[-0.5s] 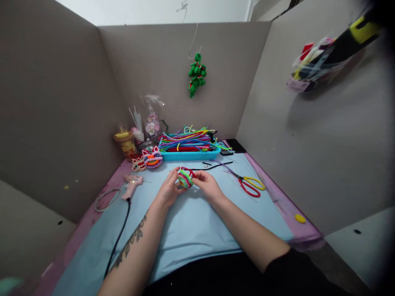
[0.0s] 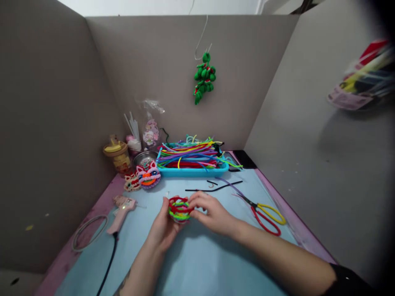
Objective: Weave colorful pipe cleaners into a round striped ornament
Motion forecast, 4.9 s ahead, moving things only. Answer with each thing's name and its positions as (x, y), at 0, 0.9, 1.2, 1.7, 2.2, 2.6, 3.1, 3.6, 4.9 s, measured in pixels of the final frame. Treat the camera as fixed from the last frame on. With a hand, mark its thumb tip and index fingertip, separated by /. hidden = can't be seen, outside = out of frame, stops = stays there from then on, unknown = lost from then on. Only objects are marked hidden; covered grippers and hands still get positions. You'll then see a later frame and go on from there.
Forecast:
round striped pipe cleaner ornament: (180, 209) (179, 198) (179, 202) (178, 199) (179, 200) (174, 195) (175, 196) (164, 191) (171, 194)
bunch of colorful pipe cleaners: (191, 155) (187, 152) (188, 156) (192, 148) (187, 155) (189, 159) (188, 163) (188, 149) (187, 152)
left hand: (170, 196)/(180, 199) (176, 190)/(170, 187) (174, 193)/(171, 192) (171, 190)/(171, 189) (173, 191)/(173, 190) (167, 189)/(170, 186) (167, 189)/(170, 185) (157, 188)/(163, 184) (167, 189)/(169, 188)
right hand: (192, 213)/(188, 211) (198, 149)/(195, 143) (195, 166)/(185, 148) (199, 143)/(195, 139) (190, 153)/(188, 144) (192, 158)/(190, 147) (191, 169)/(187, 159) (189, 146)/(185, 142) (202, 137)/(196, 137)

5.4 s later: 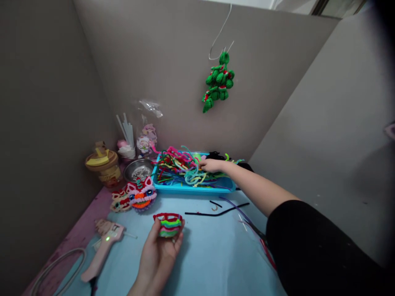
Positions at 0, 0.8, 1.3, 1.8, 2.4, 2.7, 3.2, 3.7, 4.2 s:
round striped pipe cleaner ornament: (169, 224) (165, 225) (175, 232) (195, 257) outside outside stops
purple pipe cleaner: hidden hidden (216, 134) (250, 184) (223, 286) (222, 284) (220, 270) (217, 254) outside
left hand: (164, 220)/(168, 214) (159, 221)/(163, 218) (166, 221)/(169, 215) (182, 229)/(181, 221) (201, 273)/(200, 245) (194, 263)/(193, 248) (185, 250)/(182, 249) (180, 243)/(171, 255) (198, 267)/(190, 280)
right hand: (204, 169)/(199, 170) (185, 162)/(184, 164) (220, 124)/(217, 128) (239, 170)/(233, 170) (207, 280)/(207, 289) (205, 278)/(206, 282) (219, 276)/(216, 274) (218, 256)/(213, 256) (202, 279)/(198, 273)

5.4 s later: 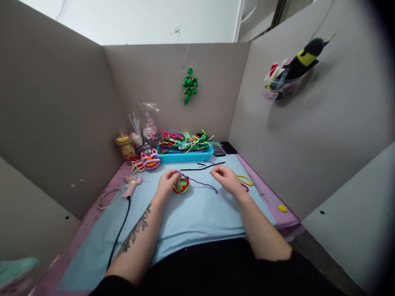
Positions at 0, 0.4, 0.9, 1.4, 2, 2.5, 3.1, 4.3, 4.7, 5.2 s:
purple pipe cleaner: (199, 183) (196, 179) (184, 172) (186, 174) (186, 169) (185, 169) (195, 169) (197, 169) (200, 168) (187, 170)
left hand: (180, 173)/(179, 173) (178, 172)/(177, 172) (166, 170)/(163, 168) (166, 168)/(164, 169) (165, 166)/(163, 170) (162, 165)/(160, 171) (172, 172)/(170, 176) (172, 169)/(171, 175) (174, 172)/(173, 175) (159, 165)/(156, 168)
right hand: (214, 173)/(213, 175) (243, 196)/(249, 200) (205, 175)/(203, 178) (206, 175)/(205, 167) (211, 169)/(209, 169) (210, 169)/(210, 171) (221, 164)/(222, 166) (223, 163)/(225, 165) (230, 162)/(230, 164) (215, 167)/(215, 170)

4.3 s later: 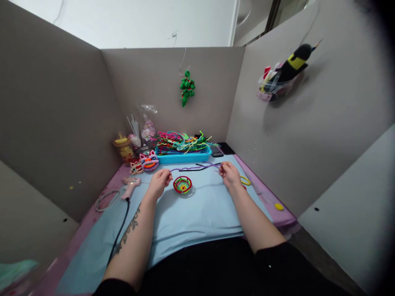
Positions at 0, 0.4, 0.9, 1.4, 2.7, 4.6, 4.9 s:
purple pipe cleaner: (195, 169) (198, 169) (186, 171) (190, 175) (188, 170) (221, 187) (223, 187)
left hand: (170, 170)/(170, 176) (173, 173)/(172, 176) (157, 166)/(154, 169) (166, 170)/(163, 173) (157, 171)/(156, 173) (186, 184)/(184, 179) (186, 184)/(185, 181)
right hand: (221, 164)/(223, 165) (227, 162)/(228, 164) (213, 168)/(213, 170) (218, 165)/(218, 163) (216, 166)/(216, 169) (202, 173)/(197, 174) (200, 176)/(196, 175)

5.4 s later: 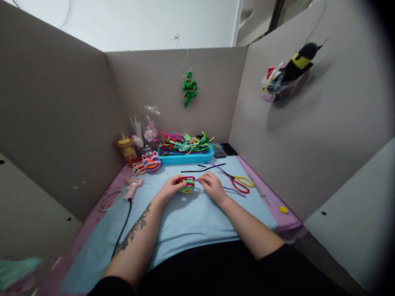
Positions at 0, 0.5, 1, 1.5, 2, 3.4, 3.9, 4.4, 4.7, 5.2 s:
right hand: (199, 180)/(197, 180) (198, 181)/(196, 181) (204, 177)/(201, 179) (197, 182)/(193, 183) (197, 181)/(194, 183) (191, 183)/(192, 181) (195, 182)/(192, 181) stops

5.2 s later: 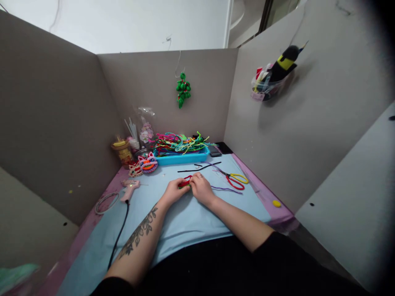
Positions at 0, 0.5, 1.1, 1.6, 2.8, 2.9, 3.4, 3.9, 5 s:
left hand: (190, 187)/(189, 186) (187, 183)/(185, 184) (186, 182)/(185, 185) (186, 182)/(184, 184) (184, 179)/(183, 182) (184, 179)/(183, 182) (185, 180)/(184, 183) (183, 179)/(182, 182) (184, 183)/(184, 182)

